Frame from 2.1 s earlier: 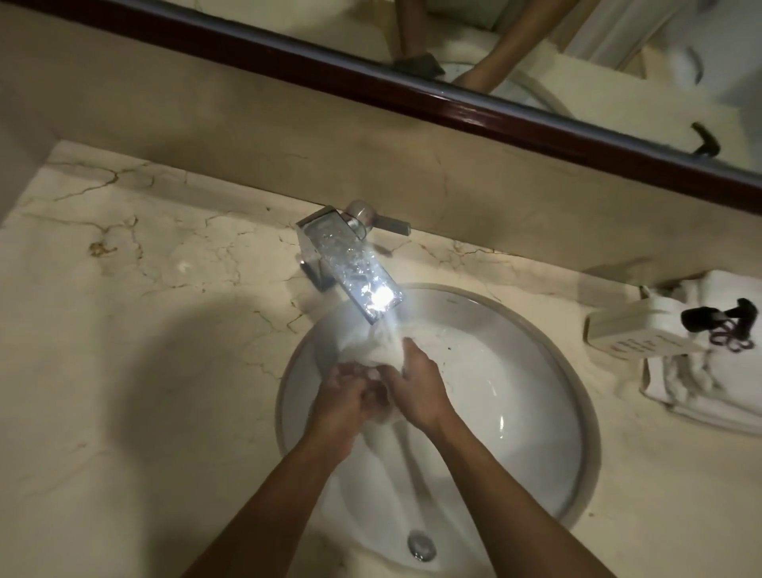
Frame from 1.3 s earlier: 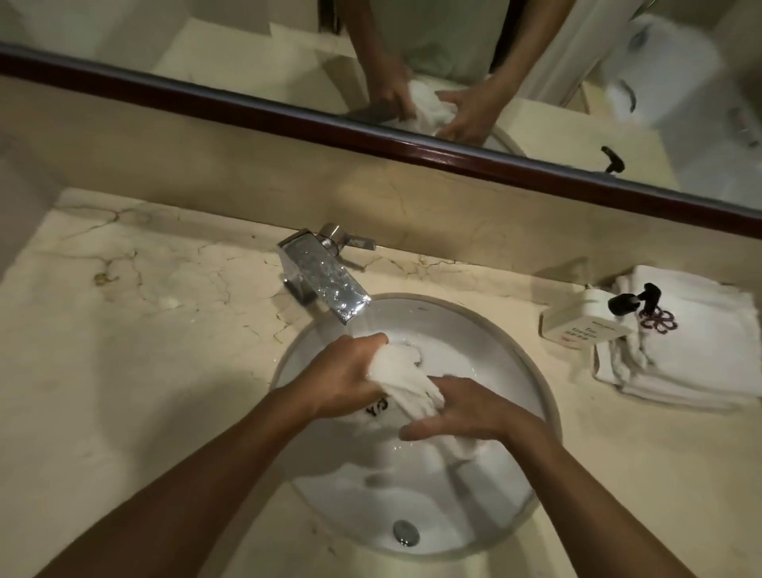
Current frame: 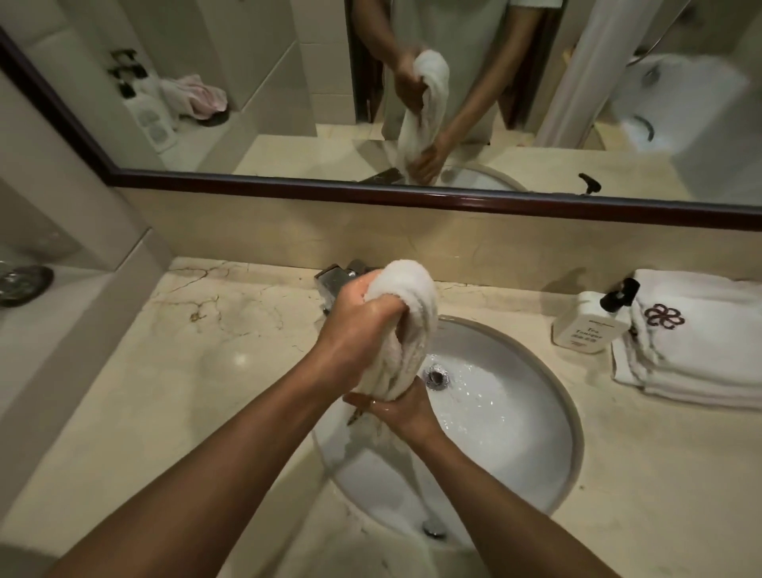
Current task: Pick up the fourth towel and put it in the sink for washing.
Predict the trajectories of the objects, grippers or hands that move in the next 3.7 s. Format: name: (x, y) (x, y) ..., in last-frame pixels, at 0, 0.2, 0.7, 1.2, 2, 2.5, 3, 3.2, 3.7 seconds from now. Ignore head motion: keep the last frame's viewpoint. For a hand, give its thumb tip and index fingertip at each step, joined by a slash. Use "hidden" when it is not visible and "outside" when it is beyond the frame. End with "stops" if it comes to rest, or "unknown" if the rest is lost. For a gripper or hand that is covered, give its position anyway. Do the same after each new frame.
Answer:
white towel with blue flower: (402, 334) (368, 341) (433, 410) (411, 372) (405, 404) (401, 397) (406, 411) (442, 417) (463, 431)
left hand: (402, 308)/(415, 285) (351, 308)/(369, 295) (435, 411)/(410, 328) (408, 368)/(415, 334) unknown
right hand: (343, 400)/(366, 372) (359, 403)/(365, 378) (403, 390)/(400, 352) (413, 372)/(415, 362) (378, 415)/(376, 410) (383, 386)/(368, 419) (384, 412)/(391, 427) (421, 424)/(431, 431) (446, 445)/(456, 439)

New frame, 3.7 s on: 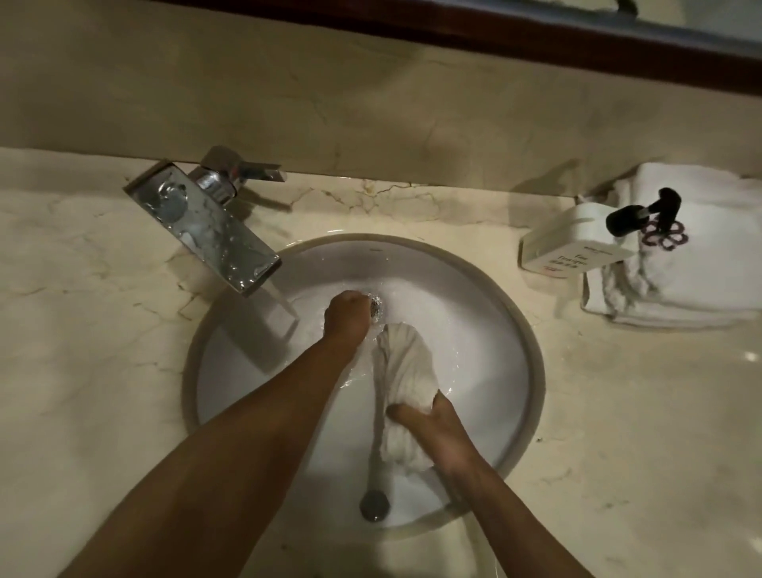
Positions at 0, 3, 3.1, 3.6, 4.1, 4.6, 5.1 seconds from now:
white towel with blue flower: (406, 387) (314, 286) (312, 290) (273, 339) (296, 310) (289, 290) (299, 320)
left hand: (365, 304)/(372, 311) (281, 291)/(275, 281) (283, 299)/(284, 284) (240, 285)/(281, 292) (265, 269)/(263, 268) (305, 289)/(245, 252) (298, 344)/(266, 284)
right hand: (386, 413)/(397, 394) (277, 281)/(297, 263) (273, 284)/(292, 268) (256, 262)/(258, 261) (263, 336)/(297, 295) (256, 328)/(275, 298) (280, 348)/(292, 307)

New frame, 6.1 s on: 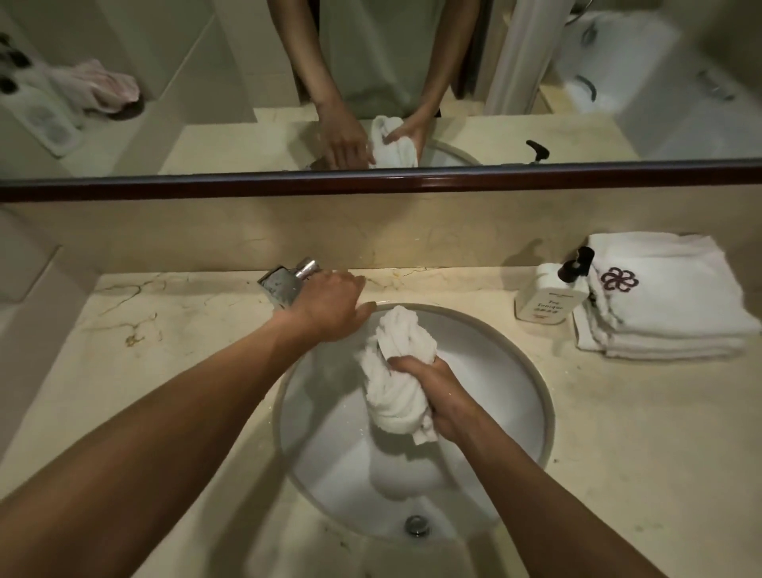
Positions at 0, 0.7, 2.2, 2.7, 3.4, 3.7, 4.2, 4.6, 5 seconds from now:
white towel with blue flower: (398, 375) (420, 390) (376, 410) (379, 410) (393, 406) (389, 422) (401, 410) (395, 414) (391, 400)
left hand: (371, 302)/(359, 283) (353, 332)/(402, 333) (376, 350)/(350, 345) (355, 346)/(414, 360) (409, 363)/(396, 365) (394, 376)/(374, 371) (365, 341)/(409, 346) (408, 349)/(404, 352) (415, 344)/(404, 358)
right hand: (390, 363)/(389, 363) (411, 378)/(405, 408) (356, 422)/(380, 413) (378, 420)/(352, 441) (368, 443)/(384, 447) (374, 460)/(411, 413) unknown

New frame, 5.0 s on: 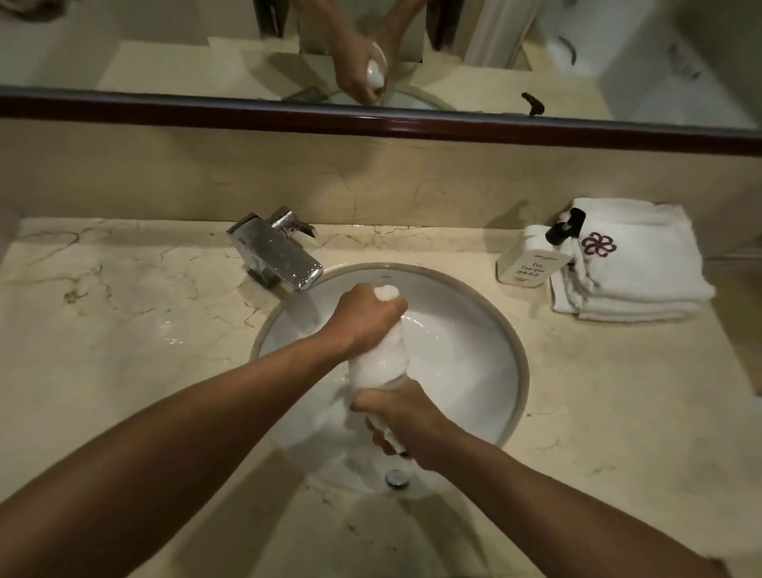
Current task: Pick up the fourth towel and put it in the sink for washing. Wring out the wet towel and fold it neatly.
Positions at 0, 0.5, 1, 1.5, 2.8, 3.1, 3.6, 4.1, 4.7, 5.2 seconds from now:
white towel with blue flower: (380, 360) (381, 362) (392, 369) (410, 359) (510, 362) (556, 378) (668, 529) outside outside outside
left hand: (404, 303)/(393, 318) (404, 296)/(380, 303) (411, 292)/(423, 300) (430, 299)/(422, 315) (479, 305)/(510, 298) (581, 350)/(544, 296) outside/(760, 423) (683, 353)/(650, 337) outside outside
right hand: (355, 407)/(368, 410) (350, 401)/(362, 408) (369, 407)/(363, 425) (380, 399)/(391, 407) (617, 309)/(580, 311) outside (721, 488)/(734, 369) outside outside unknown

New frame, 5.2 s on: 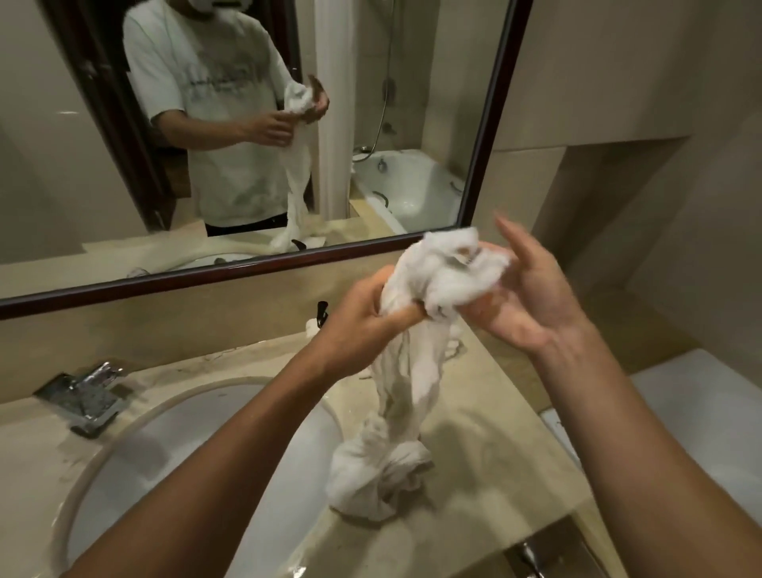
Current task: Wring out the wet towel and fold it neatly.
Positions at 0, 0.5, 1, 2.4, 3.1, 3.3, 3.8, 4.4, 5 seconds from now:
white towel with blue flower: (407, 364) (402, 376) (419, 355) (385, 482) (407, 463) (401, 483) (411, 483) (406, 483) (404, 487)
left hand: (434, 309)/(431, 279) (406, 239)/(412, 243) (391, 270)/(401, 234) (380, 429)/(388, 426) (371, 502)/(379, 506) (391, 470)/(384, 482) (386, 470)/(387, 467) (361, 442)/(366, 414) (407, 459)/(409, 450)
right hand: (473, 219)/(428, 240) (419, 266)/(425, 231) (449, 268)/(458, 261) (408, 439)/(415, 431) (446, 464)/(438, 459) (443, 455)/(444, 467) (435, 439)/(435, 433) (449, 438)/(453, 435) (426, 419)/(431, 407)

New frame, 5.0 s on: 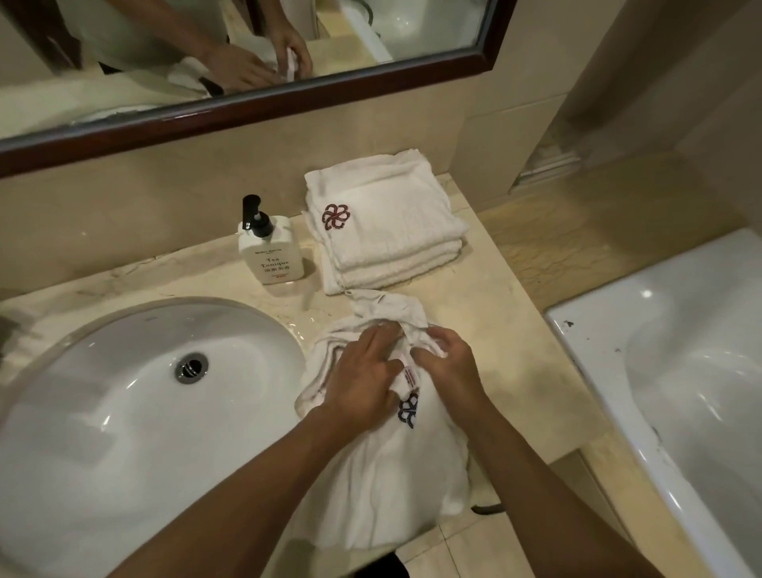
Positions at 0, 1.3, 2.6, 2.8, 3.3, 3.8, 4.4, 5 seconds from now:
white towel with blue flower: (383, 435) (374, 414) (353, 431) (359, 427) (350, 406) (341, 411) (308, 394) (313, 377)
left hand: (388, 403)/(390, 388) (353, 341)/(365, 325) (350, 350)/(362, 366) (337, 335)/(346, 343) (234, 298)/(254, 305) (253, 307)/(280, 325) (86, 237)/(143, 285) (119, 290)/(109, 260)
right hand: (413, 352)/(421, 334) (410, 323)/(410, 317) (362, 338)/(354, 346) (364, 333)/(350, 333) (405, 336)/(417, 340) (337, 345)/(341, 340) (377, 335)/(391, 339) (466, 292)/(484, 294)

